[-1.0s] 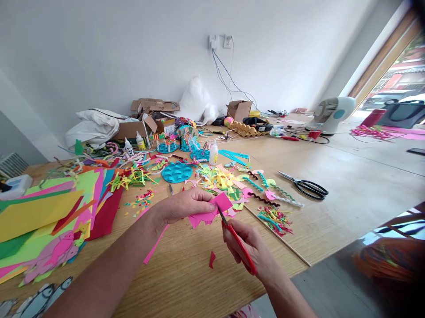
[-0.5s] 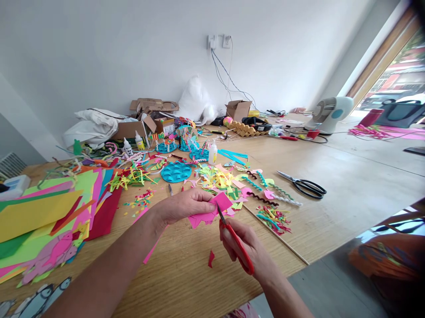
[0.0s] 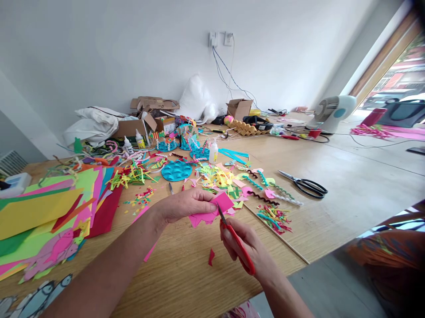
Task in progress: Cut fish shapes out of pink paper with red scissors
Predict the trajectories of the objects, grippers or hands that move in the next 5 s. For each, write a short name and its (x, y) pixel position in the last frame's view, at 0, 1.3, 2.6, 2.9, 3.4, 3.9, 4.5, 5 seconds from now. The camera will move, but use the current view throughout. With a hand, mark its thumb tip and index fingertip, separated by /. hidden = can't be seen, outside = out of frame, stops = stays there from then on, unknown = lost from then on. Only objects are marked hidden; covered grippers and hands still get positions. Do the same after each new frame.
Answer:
red-handled scissors: (234, 234) (234, 235) (239, 211) (234, 204) (247, 188) (239, 185) (230, 201) (220, 218)
pink paper piece with fish drawing: (212, 208) (212, 210) (209, 221) (209, 215) (212, 182) (203, 177) (198, 173) (197, 172)
left hand: (221, 210)/(222, 217) (220, 212)/(219, 219) (223, 226)/(213, 218) (219, 216)/(213, 205) (221, 187)/(215, 191) (210, 185)/(206, 191) (211, 179)/(205, 191) (212, 176)/(212, 186)
right hand: (220, 227)/(228, 244) (220, 229)/(230, 246) (222, 217)/(227, 213) (217, 213)/(224, 208) (226, 188)/(233, 188) (220, 187)/(226, 187) (217, 189)/(218, 204) (210, 204)/(214, 224)

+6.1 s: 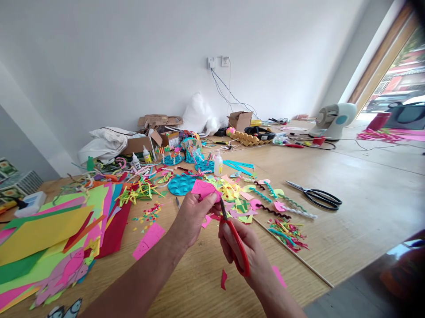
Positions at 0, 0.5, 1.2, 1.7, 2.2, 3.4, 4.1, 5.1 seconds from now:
red-handled scissors: (232, 234) (234, 236) (237, 238) (239, 239) (239, 239) (242, 242) (243, 243) (245, 244)
pink paper piece with fish drawing: (206, 190) (207, 191) (209, 193) (212, 196) (213, 197) (217, 201) (220, 204) (221, 206)
left hand: (221, 194)/(223, 202) (223, 197)/(223, 204) (226, 202)/(227, 208) (228, 205)/(229, 211) (226, 202)/(224, 208) (231, 207)/(229, 214) (233, 210)/(231, 218) (234, 213)/(233, 219)
right hand: (219, 222)/(222, 242) (223, 225)/(224, 245) (225, 228)/(231, 248) (227, 229)/(231, 250) (226, 229)/(234, 250) (230, 231)/(236, 253) (232, 233)/(235, 252) (232, 235)/(238, 255)

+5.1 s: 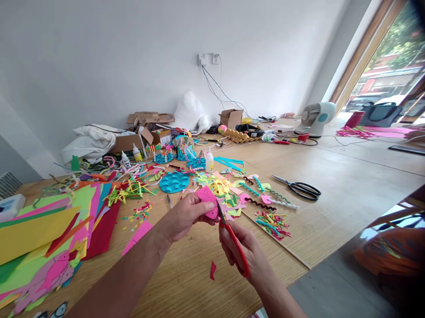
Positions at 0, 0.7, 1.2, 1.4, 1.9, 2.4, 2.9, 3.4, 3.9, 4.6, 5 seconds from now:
pink paper piece with fish drawing: (208, 200) (209, 202) (209, 202) (209, 203) (207, 203) (208, 201) (207, 202) (207, 203) (210, 205) (208, 209) (206, 210)
left hand: (220, 206)/(219, 211) (221, 205)/(219, 212) (222, 205)/(222, 213) (221, 206)/(221, 213) (220, 206)/(217, 217) (219, 204)/(220, 211) (219, 206)/(218, 215) (219, 205)/(218, 214) (220, 210)/(220, 215) (217, 212)/(220, 219) (214, 214)/(212, 221)
right hand: (219, 226)/(225, 246) (220, 226)/(224, 247) (219, 227)/(226, 246) (219, 226)/(228, 246) (216, 229)/(229, 248) (218, 228)/(225, 247) (218, 229)/(228, 249) (217, 230)/(226, 250) (218, 231)/(226, 250) (217, 236)/(226, 253) (215, 237)/(228, 253)

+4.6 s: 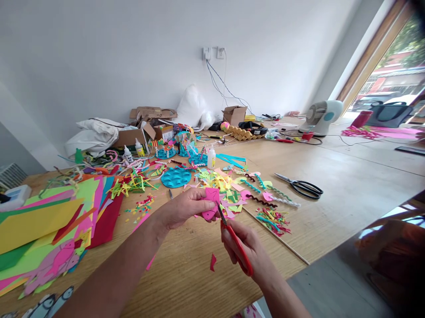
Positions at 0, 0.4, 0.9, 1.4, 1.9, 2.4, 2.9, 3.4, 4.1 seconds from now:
left hand: (219, 206)/(222, 213) (216, 208)/(215, 214) (216, 207)/(215, 213) (214, 210)/(215, 214) (220, 206)/(218, 212) (220, 208)/(217, 212) (220, 207)/(218, 213) (222, 202)/(220, 208) (226, 201)/(221, 209)
right hand: (219, 229)/(227, 246) (217, 230)/(229, 246) (219, 231)/(230, 249) (219, 235)/(234, 253) (220, 231)/(230, 249) (220, 232)/(230, 250) (221, 231)/(231, 250) (224, 229)/(227, 249) (225, 226)/(231, 248)

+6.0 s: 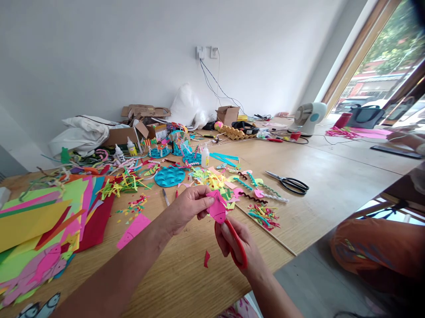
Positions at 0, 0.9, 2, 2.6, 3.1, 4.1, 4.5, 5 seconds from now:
pink paper piece with fish drawing: (216, 206) (217, 205) (219, 206) (222, 207) (224, 207) (223, 214) (220, 218) (220, 219)
left hand: (219, 199)/(214, 206) (217, 199)/(213, 205) (222, 199)/(216, 207) (224, 199)/(216, 206) (224, 199)/(217, 207) (226, 205)/(219, 212) (222, 209)/(216, 215) (223, 207)/(215, 216)
right hand: (218, 221)/(223, 241) (218, 221)/(219, 240) (221, 221)/(220, 241) (222, 222)/(220, 240) (222, 222)/(220, 241) (225, 224)/(216, 236) (222, 225)/(216, 238) (221, 224)/(213, 238)

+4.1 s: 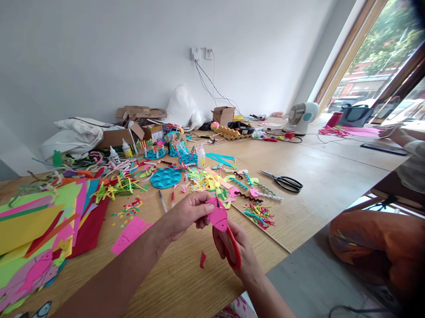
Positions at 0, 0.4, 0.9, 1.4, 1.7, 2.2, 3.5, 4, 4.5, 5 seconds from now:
red-handled scissors: (225, 233) (226, 236) (226, 234) (223, 238) (224, 236) (222, 202) (229, 191) (218, 226) stops
pink paper piece with fish drawing: (217, 215) (214, 219) (214, 219) (205, 226) (200, 227) (197, 226) (199, 185) (189, 181) (190, 183) (192, 184)
left hand: (219, 205)/(213, 212) (216, 209)/(210, 215) (216, 207)/(210, 217) (209, 213)/(202, 221) (208, 214)/(196, 220) (208, 217)/(201, 215) (206, 188)/(201, 195) (200, 185)/(198, 193) (203, 187)/(203, 194) (203, 188)/(204, 194)
right hand: (218, 224)/(211, 236) (216, 225)/(211, 239) (215, 225)/(208, 238) (213, 230)/(220, 250) (214, 227)/(221, 249) (207, 214)/(213, 210) (211, 190)/(216, 192) (205, 214)/(210, 232) stops

